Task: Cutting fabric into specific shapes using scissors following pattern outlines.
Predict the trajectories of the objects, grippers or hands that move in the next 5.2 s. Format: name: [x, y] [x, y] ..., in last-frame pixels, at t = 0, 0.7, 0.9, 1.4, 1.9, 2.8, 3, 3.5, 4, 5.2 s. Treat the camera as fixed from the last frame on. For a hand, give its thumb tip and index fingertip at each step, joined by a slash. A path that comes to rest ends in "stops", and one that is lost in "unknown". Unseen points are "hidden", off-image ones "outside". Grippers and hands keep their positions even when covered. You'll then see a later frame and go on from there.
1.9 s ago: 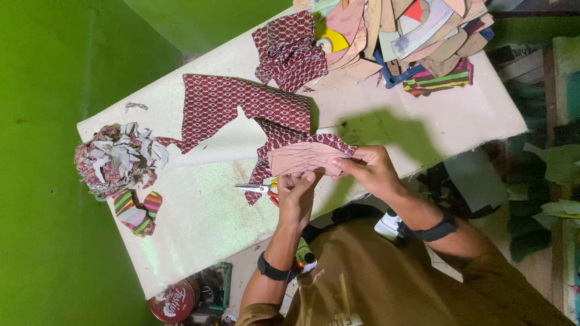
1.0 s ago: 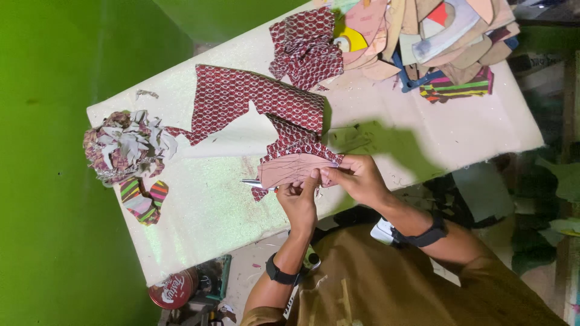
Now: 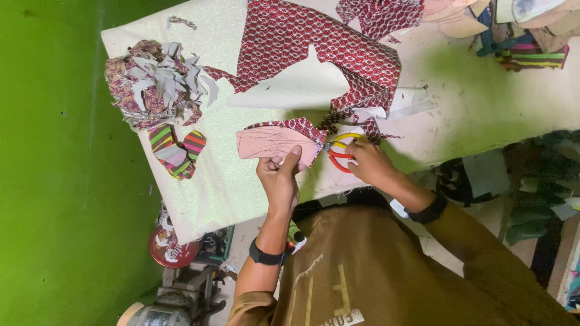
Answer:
pink paper pattern with maroon fabric piece: [281, 141] [273, 139] [270, 135] [285, 120] [299, 117] [323, 113] [327, 116] [336, 124] [350, 130] [366, 138]
scissors with red and yellow handles: [330, 147] [336, 143] [341, 148] [389, 151] [376, 158] [399, 154] [402, 155] [411, 160] [421, 164] [419, 167]
left hand: [295, 148]/[286, 140] [292, 150]/[283, 142] [289, 147]/[280, 141] [304, 131]/[293, 120] [322, 129]/[310, 122] [346, 126]/[332, 119] [351, 126]/[338, 121] [359, 134]/[345, 127] [372, 141]/[358, 137] [387, 150]/[376, 147]
right hand: [348, 166]/[348, 155] [356, 161]/[354, 141] [362, 163]/[365, 143] [435, 180]/[375, 175] [386, 188]/[372, 162] [414, 186]/[397, 159] [417, 186]/[404, 162] [422, 189]/[420, 170] [428, 198]/[431, 167] [424, 195]/[426, 168]

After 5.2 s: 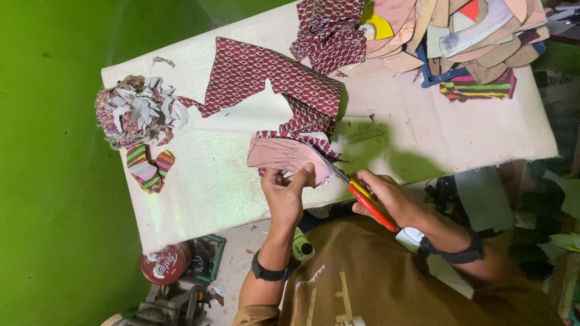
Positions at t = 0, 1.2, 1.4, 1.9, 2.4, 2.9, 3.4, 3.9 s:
pink paper pattern with maroon fabric piece: [290, 155] [295, 158] [295, 158] [300, 159] [302, 158] [293, 155] [311, 153] [313, 152]
scissors with red and yellow handles: [350, 183] [352, 182] [351, 182] [350, 182] [355, 182] [379, 178] [353, 154] [348, 152]
left hand: [308, 166]/[300, 163] [312, 170]/[304, 166] [311, 171]/[302, 169] [316, 173]/[310, 176] [317, 175]/[309, 174] [310, 169]/[303, 166] [329, 161]/[326, 162] [314, 152]/[317, 153]
right hand: [351, 208]/[354, 184] [353, 206]/[357, 185] [355, 208]/[357, 189] [356, 208]/[356, 189] [358, 206]/[361, 189] [387, 178]/[376, 191] [345, 175]/[355, 155] [342, 170]/[351, 154]

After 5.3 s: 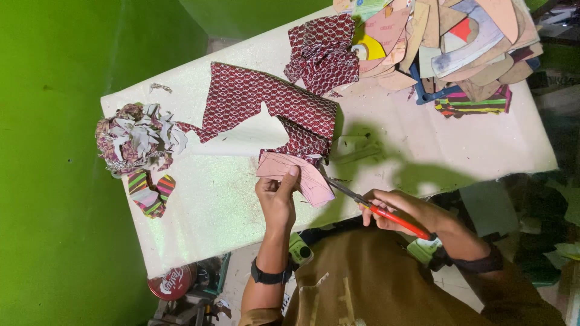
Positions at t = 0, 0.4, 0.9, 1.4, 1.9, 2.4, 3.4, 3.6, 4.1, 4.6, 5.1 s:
pink paper pattern with maroon fabric piece: [297, 173] [304, 177] [313, 179] [314, 184] [313, 190] [316, 194] [320, 197] [318, 197] [320, 200] stops
left hand: [293, 170]/[292, 170] [300, 174]/[299, 175] [311, 177]/[310, 176] [310, 182]/[309, 182] [310, 188]/[311, 188] [314, 191]/[313, 190] [317, 195]/[318, 196] [317, 196]/[317, 196] [318, 198]/[320, 198] stops
right hand: [375, 200]/[364, 210] [369, 211]/[358, 211] [364, 222]/[362, 211] [354, 221]/[363, 217] [357, 227]/[363, 216] [365, 226]/[370, 222] [361, 236]/[372, 220] [361, 236]/[371, 217] [364, 237]/[372, 214] [360, 237]/[367, 210] [366, 237]/[370, 221]

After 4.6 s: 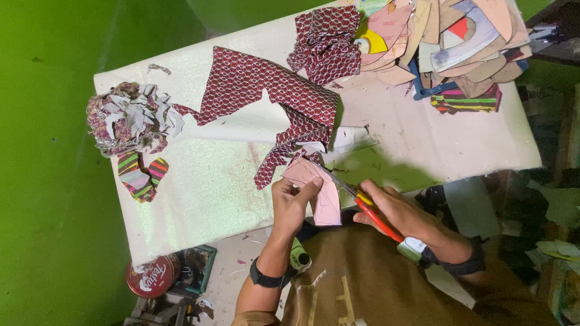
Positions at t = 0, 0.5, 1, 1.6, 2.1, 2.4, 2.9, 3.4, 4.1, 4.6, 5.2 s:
scissors with red and yellow handles: [356, 197] [358, 195] [374, 177] [350, 165] [349, 167] [352, 178] [361, 195] [353, 190] [347, 186] [345, 186] [342, 187]
left hand: [318, 182]/[319, 182] [316, 182]/[316, 179] [315, 175]/[315, 175] [320, 172]/[319, 172] [310, 168]/[308, 160] [301, 165]/[299, 159] [294, 165]/[293, 159] [300, 166]/[300, 163] stops
right hand: [355, 221]/[363, 195] [361, 221]/[365, 205] [369, 203]/[365, 182] [341, 188]/[347, 171] [342, 188]/[349, 173] [346, 195]/[350, 180] [370, 220]/[360, 205] [356, 214]/[353, 199] [347, 212]/[347, 193] [345, 208]/[350, 193] [338, 206]/[348, 194]

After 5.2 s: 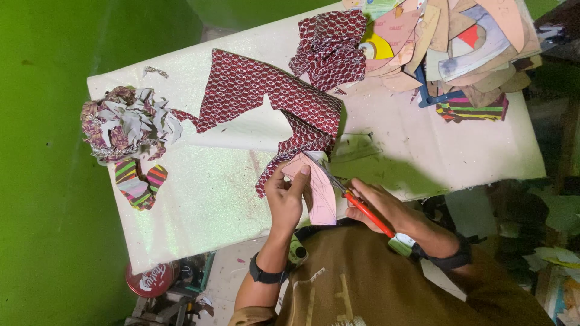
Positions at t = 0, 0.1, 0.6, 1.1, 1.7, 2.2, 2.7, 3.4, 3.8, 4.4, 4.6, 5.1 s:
pink paper pattern with maroon fabric piece: [317, 185] [317, 184] [320, 190] [322, 192] [324, 198] [324, 200] [323, 202] [327, 208] [324, 211] [329, 221] [334, 221] [332, 213]
scissors with red and yellow handles: [347, 192] [348, 191] [350, 191] [350, 192] [353, 194] [353, 196] [353, 195] [352, 193] [369, 180] [378, 172] [367, 172] [364, 167]
left hand: [306, 169]/[305, 165] [306, 169]/[306, 165] [311, 173]/[312, 168] [313, 174]/[314, 169] [318, 178]/[317, 173] [319, 180]/[320, 174] [318, 182]/[319, 174] [324, 186]/[325, 180] [328, 191]/[327, 190] [339, 203]/[341, 195] [346, 203]/[352, 195] [348, 195]/[347, 194]
right hand: [344, 212]/[354, 199] [344, 213]/[356, 199] [348, 215]/[359, 198] [351, 215]/[358, 198] [351, 216]/[361, 202] [351, 216]/[363, 201] [351, 218]/[363, 200] [348, 217]/[361, 200] [379, 175]/[367, 183] [370, 200]/[368, 174] [360, 197]/[363, 170] [353, 190]/[359, 169]

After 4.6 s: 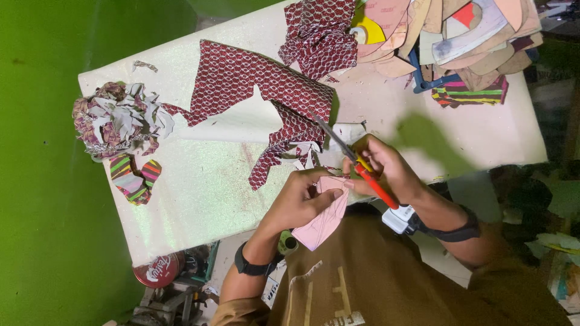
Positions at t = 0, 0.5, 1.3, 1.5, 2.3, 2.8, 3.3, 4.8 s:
pink paper pattern with maroon fabric piece: [324, 212] [323, 204] [323, 199] [322, 199] [312, 197] [310, 198] [306, 199] [263, 157]
scissors with red and yellow handles: [357, 162] [354, 157] [351, 156] [353, 158] [368, 189] [367, 190] [364, 190] [336, 155]
left hand: [336, 194]/[341, 185] [338, 186]/[338, 185] [333, 183]/[336, 179] [334, 185]/[336, 180] [324, 184]/[326, 182] [322, 186]/[319, 186] [318, 186]/[319, 186] [254, 143]/[252, 127]
right hand: [350, 188]/[353, 160] [343, 181]/[349, 159] [341, 175]/[349, 158] [343, 176]/[351, 158] [372, 216]/[366, 196] [371, 215]/[363, 199] [366, 216]/[375, 200] [332, 177]/[339, 159]

